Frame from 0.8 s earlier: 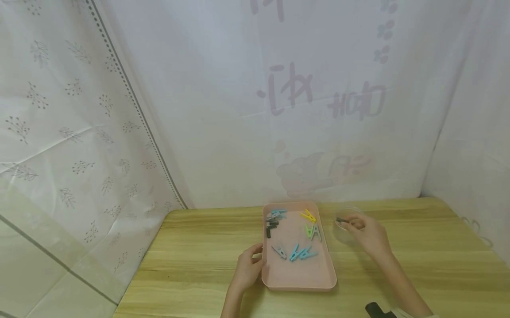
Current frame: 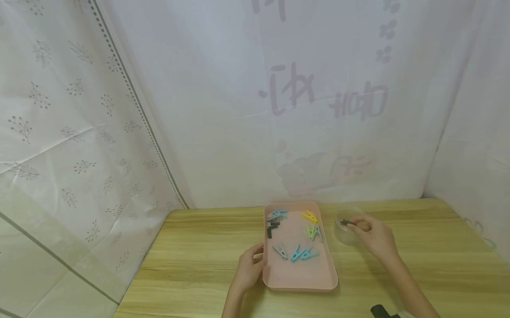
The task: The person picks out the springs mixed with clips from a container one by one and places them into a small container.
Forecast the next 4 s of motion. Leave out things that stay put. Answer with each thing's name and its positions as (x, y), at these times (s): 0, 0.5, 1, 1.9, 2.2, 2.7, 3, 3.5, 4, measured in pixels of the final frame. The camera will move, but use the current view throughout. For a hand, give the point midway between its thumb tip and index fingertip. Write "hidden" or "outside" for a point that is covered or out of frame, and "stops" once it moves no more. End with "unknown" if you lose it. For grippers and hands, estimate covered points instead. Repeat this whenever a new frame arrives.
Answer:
right hand: (360, 224) (358, 224) (350, 221) (333, 218) (327, 215) (315, 215) (309, 217) (300, 219) (294, 222)

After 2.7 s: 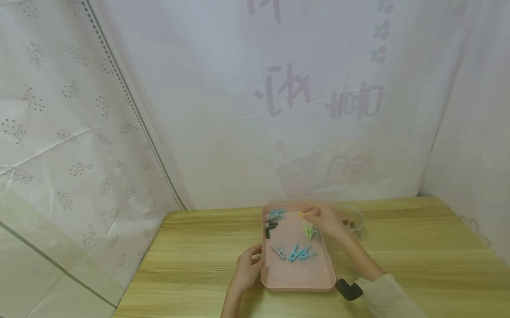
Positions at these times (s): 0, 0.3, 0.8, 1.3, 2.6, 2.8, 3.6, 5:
right hand: (313, 215) (307, 217) (298, 219) (292, 222) (285, 227) stops

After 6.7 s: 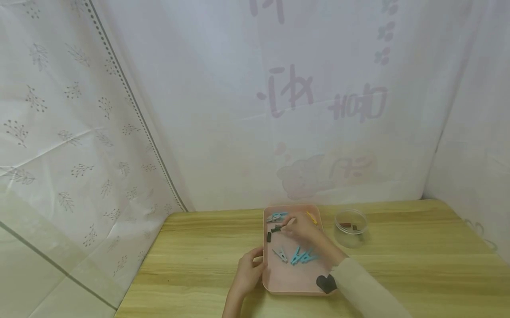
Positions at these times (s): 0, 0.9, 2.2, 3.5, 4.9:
small dark metal spring: (279, 227) (282, 224) (296, 222) (312, 221) (335, 222)
right hand: (293, 229) (296, 227) (310, 225) (327, 224) (351, 226)

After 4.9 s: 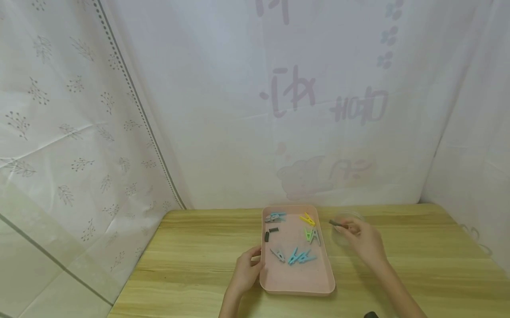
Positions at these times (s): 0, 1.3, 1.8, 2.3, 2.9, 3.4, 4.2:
small dark metal spring: (333, 223) (348, 224) (349, 225) hidden hidden hidden hidden
right hand: (349, 228) (364, 229) (364, 231) (362, 229) (358, 226) (348, 223) (333, 222)

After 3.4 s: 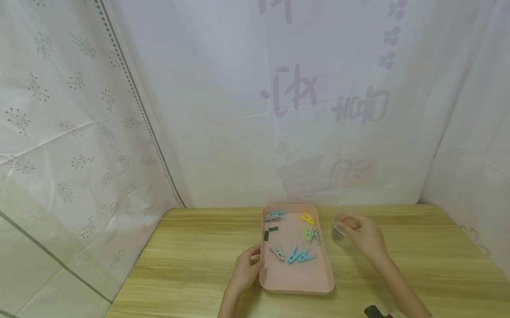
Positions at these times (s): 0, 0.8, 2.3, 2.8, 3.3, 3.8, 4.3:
right hand: (348, 223) (333, 222) (306, 222) (300, 226) (294, 226) (290, 226) (288, 227)

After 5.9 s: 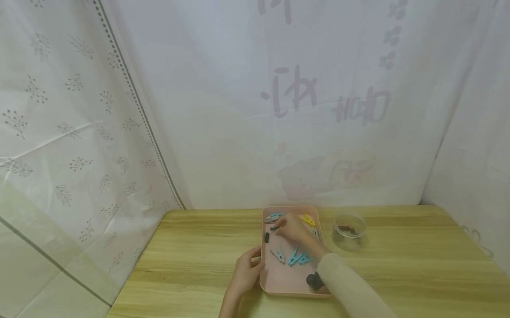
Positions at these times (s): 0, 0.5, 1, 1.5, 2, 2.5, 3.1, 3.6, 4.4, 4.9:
small dark metal spring: (274, 228) (278, 226) (281, 224) (285, 222) (287, 223) (288, 221) (294, 222) (298, 221) (307, 221) (314, 220)
right hand: (285, 231) (289, 230) (293, 228) (295, 225) (298, 227) (299, 226) (305, 225) (310, 224) (319, 224) (326, 223)

